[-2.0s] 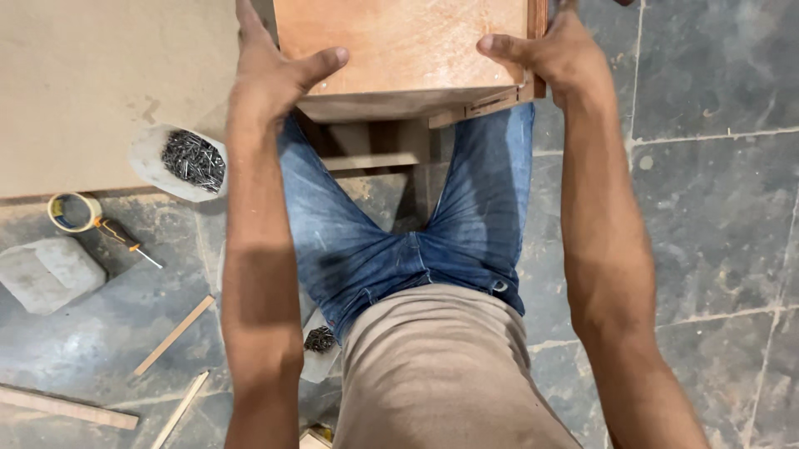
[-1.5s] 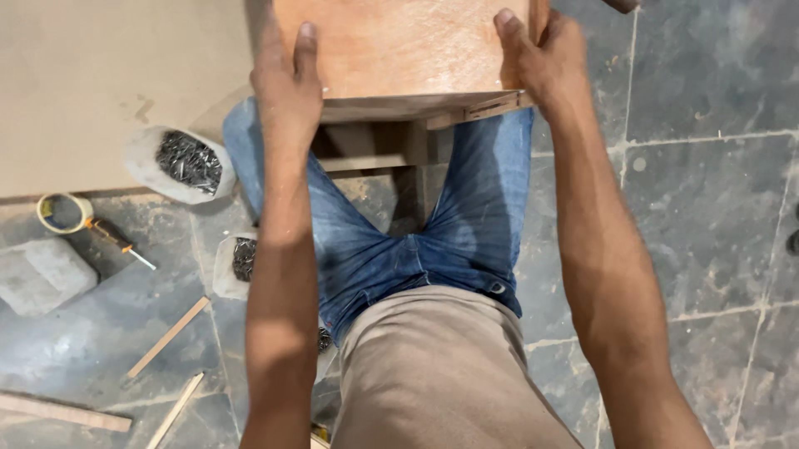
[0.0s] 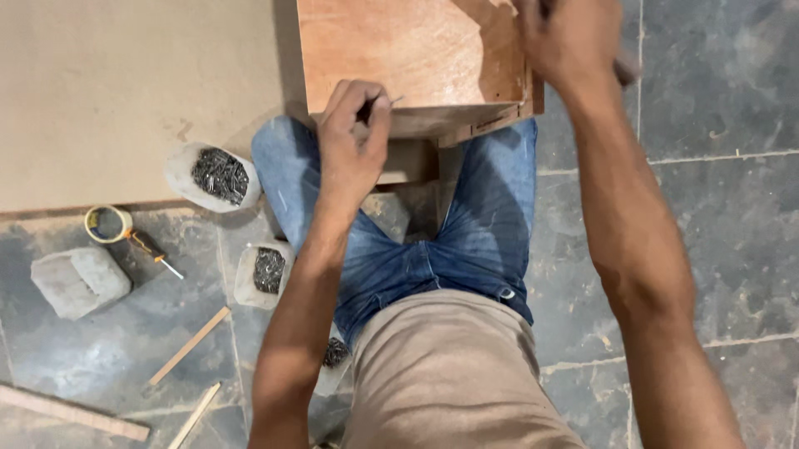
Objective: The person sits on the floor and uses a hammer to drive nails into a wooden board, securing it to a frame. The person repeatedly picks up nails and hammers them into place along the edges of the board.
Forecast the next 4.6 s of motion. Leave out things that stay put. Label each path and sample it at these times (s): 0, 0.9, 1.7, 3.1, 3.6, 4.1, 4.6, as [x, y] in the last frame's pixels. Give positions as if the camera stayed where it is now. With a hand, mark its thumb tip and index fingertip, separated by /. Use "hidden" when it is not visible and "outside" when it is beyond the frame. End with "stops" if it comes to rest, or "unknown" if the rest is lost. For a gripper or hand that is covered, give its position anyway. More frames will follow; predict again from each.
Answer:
ball-peen hammer: [587, 37] [601, 104] [587, 110] [507, 120] [521, 119] [486, 136] [522, 135]
small steel nail: [395, 100] [423, 88] [425, 89] [429, 91] stops
left hand: [384, 98]/[383, 96] [423, 94]/[419, 90] [424, 96]/[422, 92] [429, 97]/[424, 88] [395, 134]/[405, 101] [390, 142]/[401, 104] [385, 141]/[401, 104]
right hand: outside [595, 154]/[577, 150] [579, 168]/[569, 163] [562, 182]/[579, 153] [563, 187]/[579, 156] [528, 194]/[543, 172] [545, 209]/[549, 188]

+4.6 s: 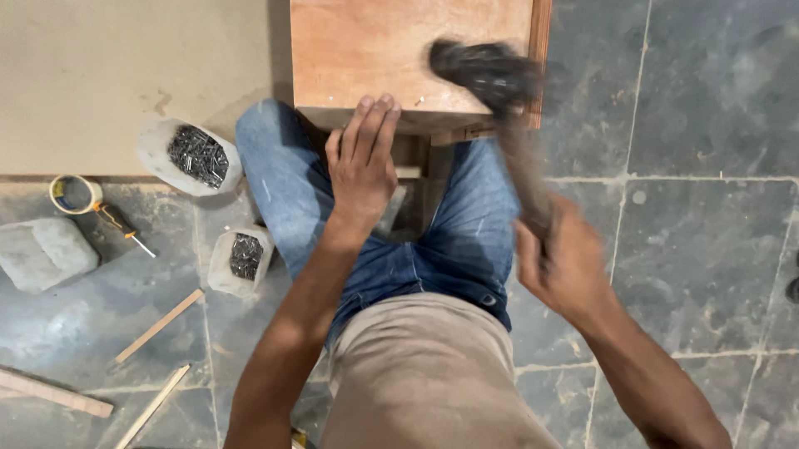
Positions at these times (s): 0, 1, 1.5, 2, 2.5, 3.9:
plywood box: [416, 62] [416, 62] [416, 62] [416, 62] [416, 62] [433, 48]
ball-peen hammer: [516, 150] [475, 135] [523, 156] [498, 138] [566, 180] [525, 194]
left hand: [374, 142]/[393, 106] [376, 140]/[393, 104] [376, 137]/[395, 105] [378, 141]/[396, 104] [238, 159]/[236, 146] [411, 117]/[426, 55]
right hand: [532, 231]/[538, 210] [495, 211]/[512, 190] [514, 230]/[523, 215] [499, 212]/[522, 188] [549, 206]/[559, 212] [536, 12]/outside

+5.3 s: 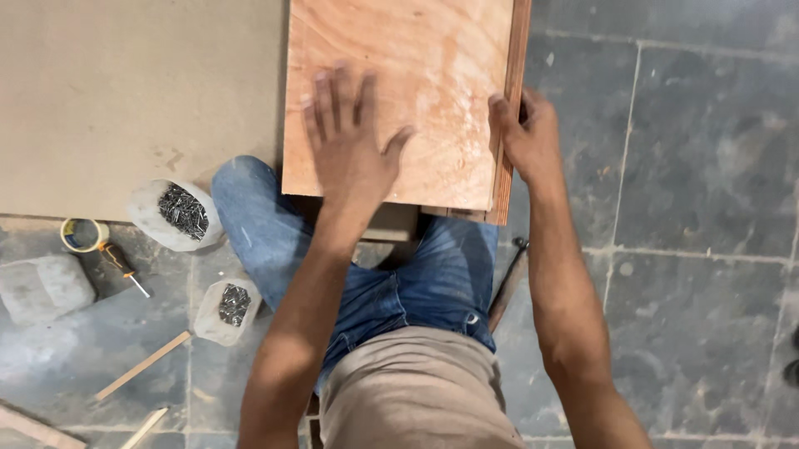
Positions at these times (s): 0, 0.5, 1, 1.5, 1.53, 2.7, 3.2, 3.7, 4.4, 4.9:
plywood box: [402, 100] [348, 54] [277, 74] [285, 91] stops
ball-peen hammer: [508, 284] [508, 284] [508, 284] [508, 284] [508, 284] [509, 258] [485, 186] [448, 162] [430, 139] [403, 103]
small steel nail: hidden hidden hidden hidden hidden [301, 100] [364, 67] [370, 64] stops
left hand: [413, 128]/[366, 70] [258, 68]/[211, 54] [163, 63]/[137, 41] [186, 213]/[186, 214] [191, 217]/[187, 216] [302, 110]/[306, 94] [368, 75]/[364, 61] [367, 66]/[368, 56] [370, 66]/[357, 27] [371, 67]/[360, 27]
right hand: [495, 96]/[494, 107] [453, 34]/[465, 53] [392, 15]/[395, 15] [542, 210]/[535, 209] [541, 216]/[533, 216] [508, 246]/[528, 251] [520, 207]/[513, 206] [499, 193]/[493, 186] [486, 182]/[480, 175] [475, 180]/[479, 160]

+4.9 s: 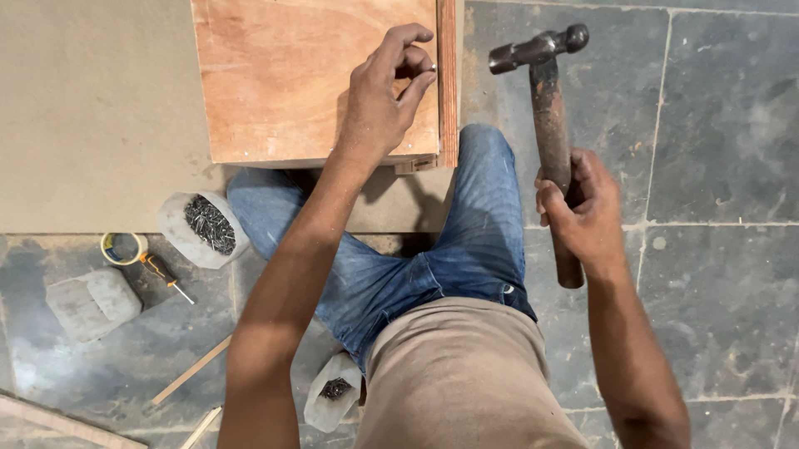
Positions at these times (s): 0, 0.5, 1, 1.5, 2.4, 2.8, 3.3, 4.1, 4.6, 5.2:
ball-peen hammer: [552, 140] [556, 95] [560, 72] [542, 85] [558, 87] [541, 94] [548, 82] [643, 52] [556, 68] [534, 74]
left hand: [434, 75]/[428, 36] [431, 78]/[421, 22] [435, 82]/[418, 19] [432, 80]/[416, 15] [432, 80]/[410, 9] [420, 72]/outside outside outside outside outside
right hand: [546, 183]/[548, 162] [565, 154]/[582, 106] [579, 150]/[597, 98] [565, 150]/[587, 103] [557, 158]/[579, 119] [549, 153]/[570, 116] [546, 138]/[563, 124] [597, 107]/[607, 84] [537, 136]/[550, 113] [525, 140]/[535, 131]

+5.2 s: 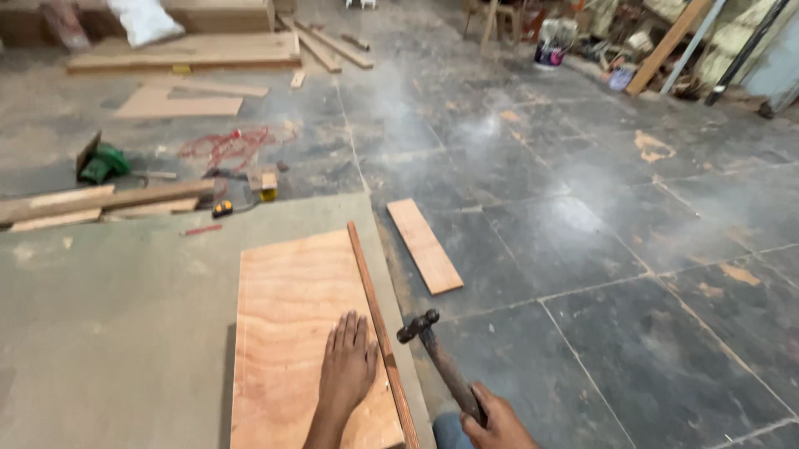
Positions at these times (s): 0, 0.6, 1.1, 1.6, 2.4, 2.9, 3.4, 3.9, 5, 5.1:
ball-peen hammer: [447, 370] [459, 401] [454, 387] [469, 369] [434, 370] [430, 358] [475, 318] [496, 318] [436, 402] [438, 397]
left hand: [375, 343]/[361, 318] [373, 351]/[366, 328] [370, 352]/[368, 328] [370, 351]/[368, 328] [369, 347]/[366, 323] [368, 348]/[366, 326] [360, 341]/[356, 307] [422, 266]/[461, 245] [361, 372]/[364, 347] [361, 372]/[364, 346]
right hand: [464, 416]/[468, 407] [470, 441]/[472, 437] [475, 427]/[476, 396] [479, 411]/[487, 395] [449, 411]/[458, 402] [445, 385]/[451, 377] [477, 358]/[484, 351] [491, 359]/[495, 348] [468, 435]/[471, 406] [465, 430]/[469, 406]

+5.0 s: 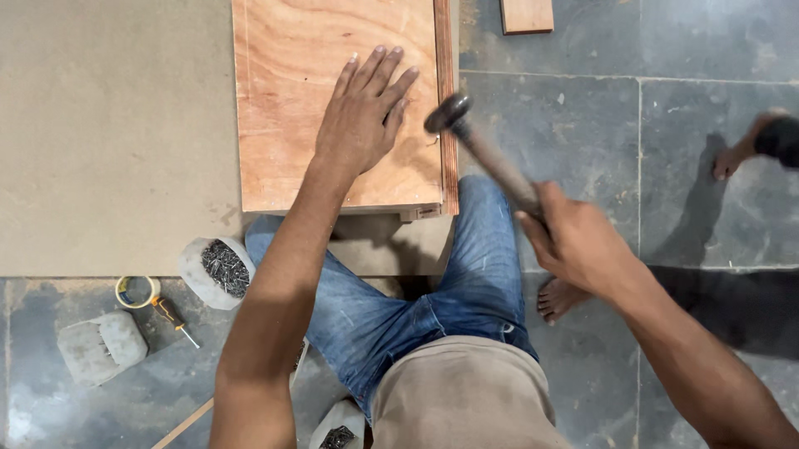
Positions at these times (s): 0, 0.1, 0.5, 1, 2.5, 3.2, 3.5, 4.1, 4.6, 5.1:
ball-peen hammer: [497, 168] [501, 164] [498, 165] [501, 163] [597, 175] [483, 184] [591, 163] [488, 178] [493, 180] [546, 186]
left hand: [403, 103]/[413, 68] [403, 103]/[413, 67] [401, 104]/[411, 68] [400, 101]/[412, 65] [405, 101]/[416, 68] [406, 100]/[416, 67] [402, 114]/[398, 79] [399, 146]/[394, 102] stops
right hand: [525, 217]/[542, 187] [522, 210]/[539, 185] [521, 215]/[538, 192] [520, 212]/[533, 189] [548, 230]/[549, 217] [496, 222]/[510, 199] [558, 222]/[576, 204] [512, 222]/[527, 203] [506, 226]/[521, 208] [528, 229]/[535, 216]

